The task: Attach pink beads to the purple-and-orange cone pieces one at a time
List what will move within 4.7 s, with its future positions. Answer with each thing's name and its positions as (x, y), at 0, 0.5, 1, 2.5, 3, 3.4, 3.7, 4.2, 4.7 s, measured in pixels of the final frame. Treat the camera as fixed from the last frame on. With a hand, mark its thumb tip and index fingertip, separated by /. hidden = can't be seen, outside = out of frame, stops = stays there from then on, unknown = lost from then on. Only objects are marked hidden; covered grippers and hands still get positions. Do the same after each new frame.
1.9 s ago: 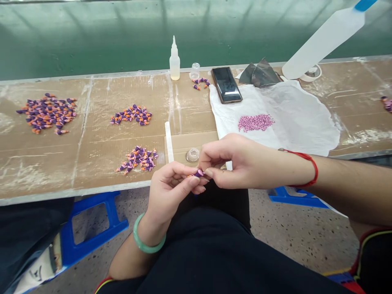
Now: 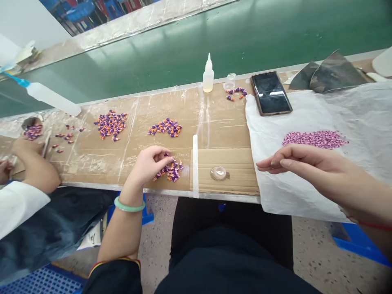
purple-and-orange cone piece: (167, 154) (166, 150) (166, 146) stops
purple-and-orange cone piece: hidden hidden (164, 129) (258, 201) (272, 205) (276, 213) (275, 214) (273, 224) (277, 225)
small pink bead: hidden hidden hidden hidden hidden hidden (279, 211) (281, 216) (282, 221)
left hand: (172, 156)/(170, 154) (168, 141)/(173, 142) (165, 134)/(163, 133) (263, 195)/(259, 202) (275, 201)/(272, 208) (278, 209)/(269, 216) (269, 207)/(269, 218) (292, 221)/(267, 219) (280, 224)/(270, 233)
right hand: (275, 159)/(271, 169) (290, 158)/(283, 166) (350, 158)/(340, 164) (286, 167)/(286, 173) (282, 194)/(280, 205) (288, 210)/(293, 221) (286, 213)/(292, 222) (284, 219)/(282, 223) (290, 221)/(292, 232)

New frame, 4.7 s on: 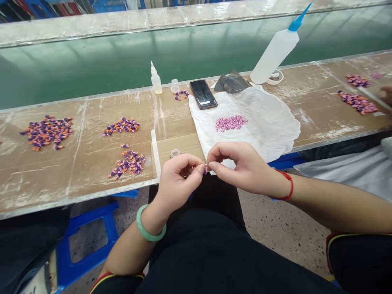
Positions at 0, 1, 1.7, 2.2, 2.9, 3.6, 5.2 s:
purple-and-orange cone piece: (205, 169) (167, 176) (165, 172) (160, 169) (172, 174) (175, 175) hidden
small pink bead: (208, 166) hidden hidden (173, 159) (177, 173) (179, 174) hidden
left hand: (205, 167)/(202, 175) (172, 178)/(168, 177) (168, 176)/(166, 175) (164, 171)/(160, 171) (175, 178)/(170, 176) (177, 178)/(173, 175) (110, 139)/(110, 137)
right hand: (212, 164)/(213, 170) (186, 157)/(188, 159) (182, 152)/(184, 153) (178, 158)/(182, 158) (181, 176)/(182, 176) (182, 175)/(186, 180) (217, 139)/(216, 145)

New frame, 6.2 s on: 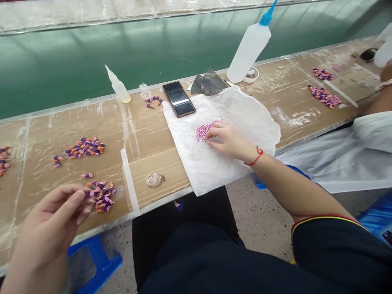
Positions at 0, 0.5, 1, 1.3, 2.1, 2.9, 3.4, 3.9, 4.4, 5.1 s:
purple-and-orange cone piece: (88, 193) (144, 218) (188, 188) (188, 191) (186, 203) (186, 203) (172, 203) (141, 202) (140, 201) (131, 213)
small pink bead: hidden hidden hidden hidden hidden (187, 197) (173, 197) hidden hidden (138, 209)
left hand: (96, 191)/(86, 193) (140, 216)/(142, 222) (187, 182)/(190, 191) (189, 188)/(191, 196) (194, 194)/(187, 203) (182, 201)/(183, 213) (169, 199)/(170, 210) (144, 205)/(142, 204) (144, 206)/(142, 202) (134, 220)/(127, 216)
right hand: (209, 140)/(208, 143) (206, 139)/(207, 144) (198, 172)/(198, 182) (197, 181)/(195, 192) (194, 192)/(196, 198) (190, 198)/(193, 204) (178, 196)/(180, 203) (160, 177)/(164, 180) (157, 178)/(162, 180) (138, 214)/(145, 213)

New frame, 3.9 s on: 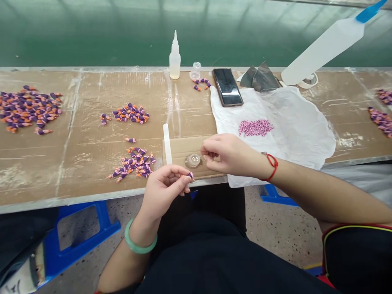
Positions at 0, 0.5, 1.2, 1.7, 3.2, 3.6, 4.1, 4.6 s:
purple-and-orange cone piece: (189, 175) (188, 174) (196, 180) (203, 184) (143, 160) hidden hidden hidden
purple-and-orange cone piece: hidden hidden hidden hidden hidden hidden (122, 119) (114, 113)
left hand: (193, 178)/(189, 177) (192, 179)/(189, 176) (201, 187)/(195, 181) (212, 190)/(203, 183) (143, 159)/(145, 158) (128, 139)/(128, 138) (120, 125)/(122, 124) (116, 117)/(113, 118)
right hand: (208, 157)/(213, 160) (201, 157)/(209, 160) (202, 183)/(211, 183) (209, 184)/(214, 191) (240, 144)/(234, 151) (242, 145)/(236, 149) (246, 144)/(240, 148) (273, 134)/(266, 136)

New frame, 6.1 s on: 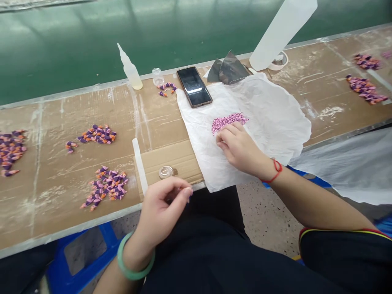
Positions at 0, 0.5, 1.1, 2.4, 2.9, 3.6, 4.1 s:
purple-and-orange cone piece: (189, 198) (204, 182) (204, 187) (163, 193) (147, 202) (155, 207) (153, 206)
small pink bead: hidden hidden (205, 183) hidden (160, 191) (163, 206) (158, 206)
left hand: (190, 187)/(191, 197) (206, 179)/(205, 186) (203, 186)/(201, 192) (162, 194)/(164, 197) (150, 206)/(149, 202) (155, 215)/(153, 210) (154, 213)/(155, 207)
right hand: (219, 142)/(218, 149) (212, 174)/(209, 186) (209, 182)/(213, 188) (171, 169)/(174, 175) (161, 193)/(169, 196) (166, 202)/(171, 214) (163, 205)/(167, 219)

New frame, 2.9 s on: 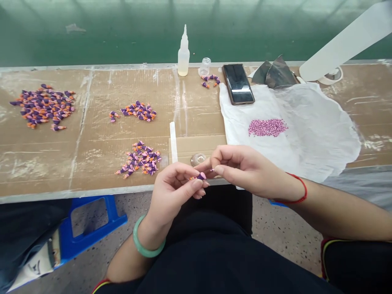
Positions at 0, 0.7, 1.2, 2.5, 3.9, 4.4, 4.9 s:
purple-and-orange cone piece: (200, 176) (211, 182) (210, 181) (144, 158) hidden hidden hidden
purple-and-orange cone piece: hidden hidden hidden hidden (156, 148) (187, 182) (212, 185)
small pink bead: (212, 170) (217, 184) (215, 182) hidden hidden hidden hidden
left hand: (208, 180)/(198, 178) (217, 188)/(207, 185) (216, 186)/(206, 183) (150, 158)/(150, 160) (157, 143)/(149, 148) (185, 177)/(182, 182) (211, 178)/(212, 187)
right hand: (212, 172)/(222, 176) (219, 181)/(228, 192) (219, 182)/(227, 195) (244, 149)/(236, 154) (278, 137)/(272, 139) (258, 133)/(257, 137) (258, 136)/(254, 142)

